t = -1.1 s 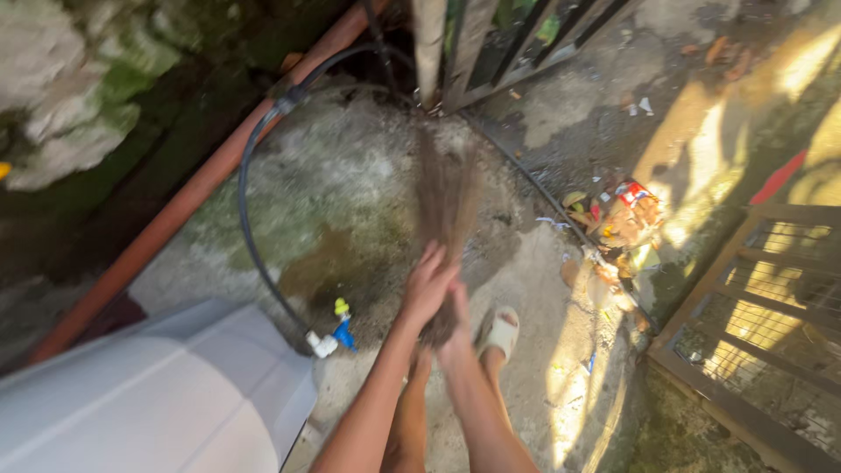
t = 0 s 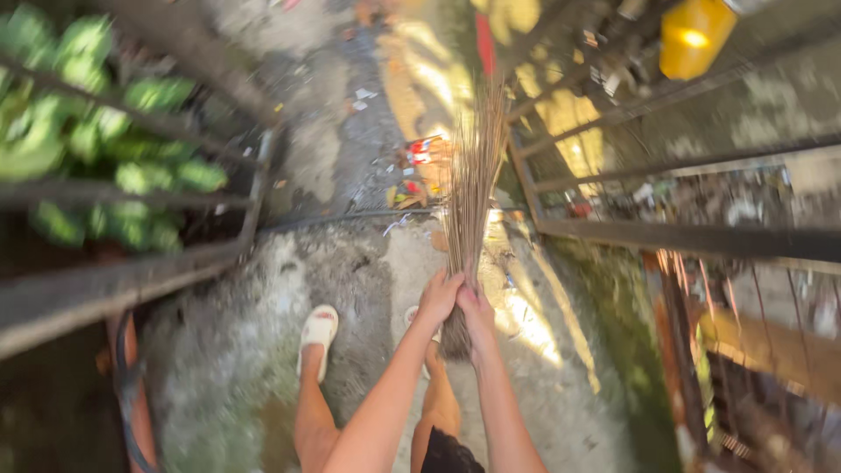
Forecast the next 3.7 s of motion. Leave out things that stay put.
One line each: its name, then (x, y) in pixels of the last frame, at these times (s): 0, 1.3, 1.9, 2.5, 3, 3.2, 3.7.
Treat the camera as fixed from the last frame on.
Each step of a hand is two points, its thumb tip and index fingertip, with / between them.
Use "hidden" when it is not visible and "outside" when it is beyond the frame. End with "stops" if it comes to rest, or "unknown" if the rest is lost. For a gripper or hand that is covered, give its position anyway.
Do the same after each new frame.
stick broom with pink band: (468, 230) (446, 257) (470, 220) (464, 238) (484, 206) (491, 217) (482, 270)
left hand: (462, 273)/(448, 264) (407, 247)/(407, 236) (430, 215)/(437, 207) (472, 213)/(481, 210) (515, 225)/(496, 231) (501, 230)/(502, 236) (489, 274)/(520, 269)
right hand: (462, 291)/(462, 287) (438, 284)/(428, 282) (489, 237)/(472, 235) (460, 253)/(475, 247) (472, 208)/(489, 217) (502, 240)/(483, 227) (463, 291)/(465, 291)

